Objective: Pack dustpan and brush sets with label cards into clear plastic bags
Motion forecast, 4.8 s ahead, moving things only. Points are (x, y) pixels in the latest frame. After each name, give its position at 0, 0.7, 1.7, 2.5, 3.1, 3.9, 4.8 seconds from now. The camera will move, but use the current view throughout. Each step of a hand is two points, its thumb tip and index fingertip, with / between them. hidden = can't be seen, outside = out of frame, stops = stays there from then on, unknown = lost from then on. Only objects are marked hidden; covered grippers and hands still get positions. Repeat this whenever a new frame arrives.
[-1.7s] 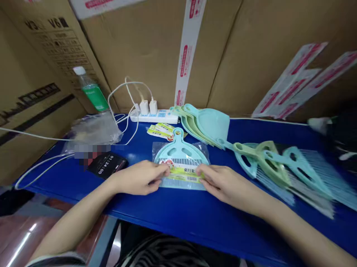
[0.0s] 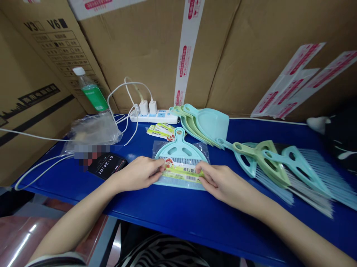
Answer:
left hand: (161, 172)/(160, 176) (157, 171)/(160, 174) (163, 171)/(173, 170) (157, 165)/(152, 170) (151, 165)/(156, 164) (169, 180)/(181, 176) (168, 179)/(177, 176)
right hand: (202, 176)/(196, 177) (207, 174)/(198, 174) (208, 175)/(185, 172) (205, 172)/(210, 178) (207, 170)/(205, 169) (200, 177)/(192, 179) (199, 179)/(185, 177)

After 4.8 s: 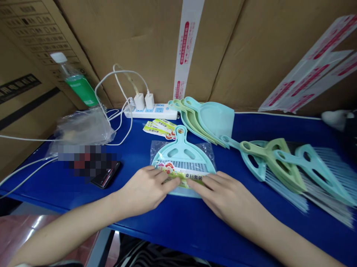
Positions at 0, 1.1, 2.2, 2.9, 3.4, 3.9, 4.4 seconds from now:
left hand: (167, 185)/(177, 181) (166, 184)/(177, 182) (157, 177)/(154, 181) (152, 174)/(152, 179) (159, 166)/(153, 166) (154, 165)/(152, 164) (152, 172)/(154, 166)
right hand: (202, 185)/(186, 183) (204, 185)/(185, 181) (218, 180)/(209, 191) (216, 180)/(213, 192) (211, 176)/(213, 179) (218, 179)/(217, 179) (215, 179)/(215, 176)

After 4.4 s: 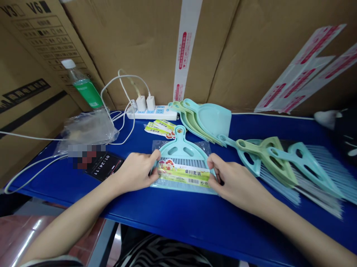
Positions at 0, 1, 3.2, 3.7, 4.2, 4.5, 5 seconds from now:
bagged blue dustpan and brush set with label: (182, 162) (181, 161) hidden hidden hidden (263, 124) (259, 126)
left hand: (153, 168)/(155, 163) (151, 166)/(155, 164) (161, 186)/(175, 186) (163, 185)/(176, 185) (163, 184)/(176, 185) stops

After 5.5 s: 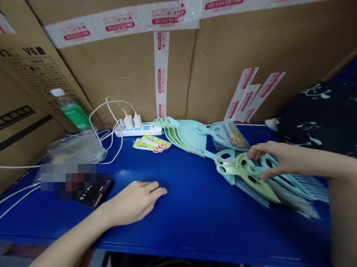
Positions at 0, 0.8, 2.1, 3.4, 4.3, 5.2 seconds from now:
light blue hand brush: (284, 177) (269, 172) (196, 184) (200, 187) (199, 186) (206, 194)
light blue dustpan: (192, 133) (192, 133) (192, 133) (197, 137) (163, 141) (144, 164)
left hand: (153, 198)/(165, 195) (153, 198)/(166, 195) (164, 209)/(159, 201) (187, 149)/(187, 149) (159, 157)/(153, 160) (143, 182)/(140, 191)
right hand: (255, 170)/(248, 161) (230, 153)/(228, 157) (169, 206)/(166, 201) (177, 201)/(169, 180) (177, 199)/(168, 182) (176, 211)/(179, 204)

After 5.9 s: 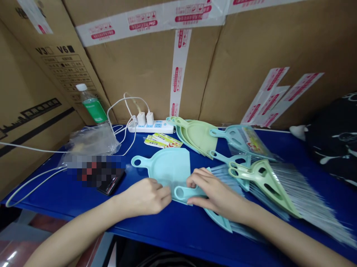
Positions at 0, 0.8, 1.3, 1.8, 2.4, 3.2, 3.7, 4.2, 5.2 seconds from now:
light blue hand brush: (219, 191) (210, 197) (206, 195) (204, 196) (196, 194) (195, 191) (194, 190) stops
light blue dustpan: (169, 168) (197, 194) (196, 194) (194, 194) (196, 195) (197, 193) (196, 192) stops
left hand: (168, 193)/(162, 200) (181, 238)/(198, 228) (185, 228)/(198, 224) (163, 174)/(165, 167) (154, 172)/(164, 168) (155, 172)/(163, 169) (163, 173)/(169, 176) (170, 177)/(168, 179) (168, 177)/(168, 177)
right hand: (184, 200)/(190, 193) (188, 184)/(177, 183) (190, 183)/(182, 182) (197, 193)/(184, 187) (191, 189)/(178, 181) (191, 198)/(177, 175) (189, 201)/(175, 177) (189, 206)/(174, 174) (189, 206)/(174, 175)

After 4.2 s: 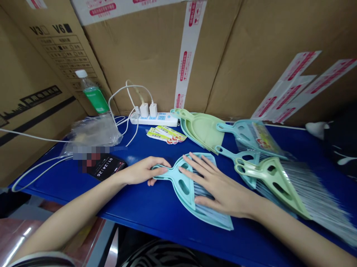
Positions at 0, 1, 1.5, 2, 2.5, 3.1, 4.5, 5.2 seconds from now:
light blue hand brush: (195, 185) (194, 185) (194, 186) (191, 188) (184, 183) (178, 182) (173, 182) (175, 183)
light blue dustpan: (198, 188) (197, 188) (197, 189) (195, 191) (187, 186) (181, 185) (177, 187) (177, 186)
yellow-green label card: hidden hidden hidden hidden hidden hidden (167, 136) (182, 154)
left hand: (172, 170)/(170, 172) (170, 171)/(170, 171) (170, 171)/(169, 170) (168, 170)/(168, 172) (159, 164)/(162, 169) (153, 164)/(152, 170) (158, 170)/(150, 175) (159, 169)/(151, 175)
right hand: (191, 200)/(177, 168) (190, 200)/(176, 168) (190, 199)/(176, 169) (190, 199)/(178, 167) (193, 191)/(183, 160) (193, 174)/(184, 165) (177, 139)/(180, 144) (190, 170)/(181, 167)

